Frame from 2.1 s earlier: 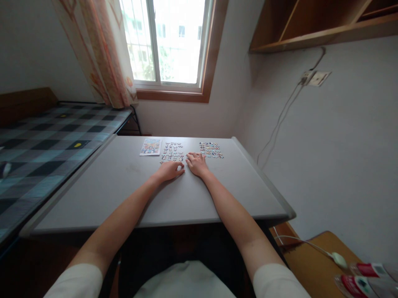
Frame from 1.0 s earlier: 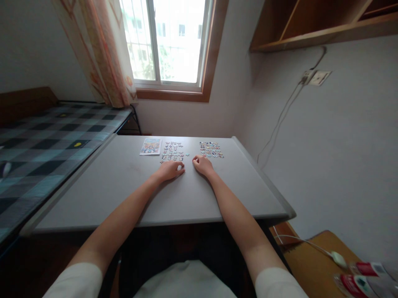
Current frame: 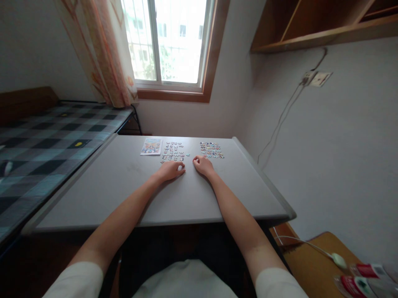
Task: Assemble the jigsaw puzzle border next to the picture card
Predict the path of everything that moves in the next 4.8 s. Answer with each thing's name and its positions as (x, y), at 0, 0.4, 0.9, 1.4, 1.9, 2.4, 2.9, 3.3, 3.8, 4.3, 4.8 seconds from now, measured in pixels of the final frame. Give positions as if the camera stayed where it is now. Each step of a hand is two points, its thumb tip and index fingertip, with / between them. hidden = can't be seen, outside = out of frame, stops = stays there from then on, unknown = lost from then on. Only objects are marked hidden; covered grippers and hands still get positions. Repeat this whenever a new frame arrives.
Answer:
right hand: (195, 162)/(194, 162) (195, 162)/(193, 162) (195, 162)/(194, 162) (195, 162)/(193, 162) (195, 162)/(193, 162) (195, 162)/(193, 162) (194, 162)/(193, 161) (181, 155)/(180, 155) (179, 156)/(178, 156) (179, 156)/(178, 154) (184, 152)/(184, 151)

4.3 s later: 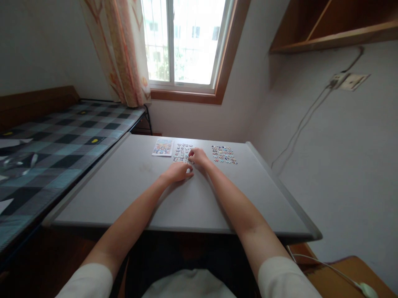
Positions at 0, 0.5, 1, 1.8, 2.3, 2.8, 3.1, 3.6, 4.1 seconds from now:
small light blue jigsaw piece: (190, 156) (196, 154) (205, 160) (199, 163) stops
left hand: (193, 174)/(191, 172) (194, 173)/(192, 171) (194, 167)/(195, 166) stops
right hand: (190, 159)/(189, 157) (196, 155)/(195, 154) (205, 160)/(207, 161) (199, 166)/(197, 164) (200, 165)/(198, 163) (199, 166)/(198, 166) stops

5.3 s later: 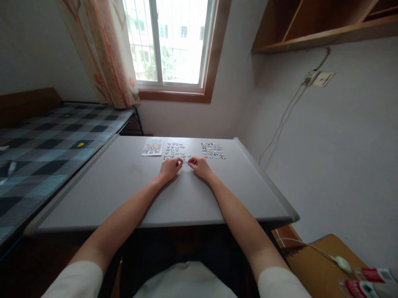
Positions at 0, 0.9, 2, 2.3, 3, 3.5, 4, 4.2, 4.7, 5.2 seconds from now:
small light blue jigsaw piece: (186, 161) (185, 160) (186, 160) (186, 159) (193, 156) stops
right hand: (189, 164)/(188, 164) (187, 165)/(185, 162) (188, 166)/(185, 163) (189, 163)/(186, 161) (193, 156)/(192, 155) (194, 157)/(192, 155) (193, 158)/(191, 156) (192, 158)/(190, 156) (192, 158)/(190, 154) (186, 159)/(187, 156)

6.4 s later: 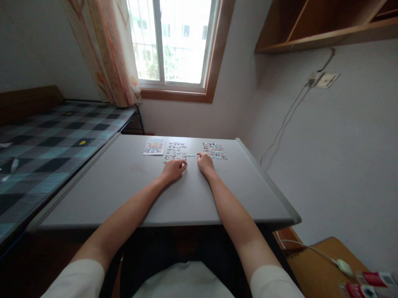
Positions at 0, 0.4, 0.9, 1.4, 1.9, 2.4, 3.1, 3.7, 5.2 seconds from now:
small patterned jigsaw piece: hidden hidden hidden hidden hidden (171, 163) (171, 163) (171, 162) (180, 162)
left hand: (186, 166)/(186, 166) (186, 165)/(186, 166) (186, 166)/(186, 166) (186, 166)/(186, 166) (176, 159)/(177, 158) (169, 164)/(160, 162) (168, 163)/(166, 159) (170, 163)/(170, 163) (178, 167)/(178, 163)
right hand: (200, 158)/(197, 155) (199, 158)/(195, 156) (199, 158)/(195, 157) (199, 158)/(195, 157) (200, 158)/(195, 156) (199, 158)/(195, 156) (199, 158)/(195, 156) (199, 158)/(195, 156) (182, 162)/(182, 163)

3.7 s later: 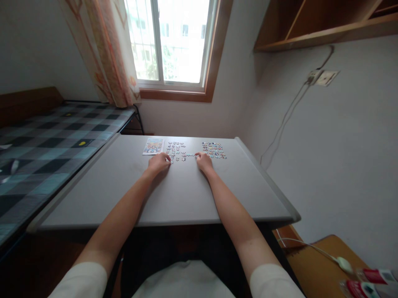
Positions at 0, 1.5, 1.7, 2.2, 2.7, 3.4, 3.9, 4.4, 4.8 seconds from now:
small patterned jigsaw piece: (171, 161) (179, 161) (192, 155) (194, 156) (199, 156) (198, 159) stops
left hand: (170, 163)/(170, 162) (178, 167)/(178, 163) (179, 166)/(180, 163) (182, 166)/(182, 165) (190, 171)/(192, 163) (192, 172)/(193, 166) stops
right hand: (199, 157)/(195, 156) (182, 162)/(181, 162) (191, 156)/(189, 155) (192, 159)/(191, 159) (199, 157)/(198, 157) stops

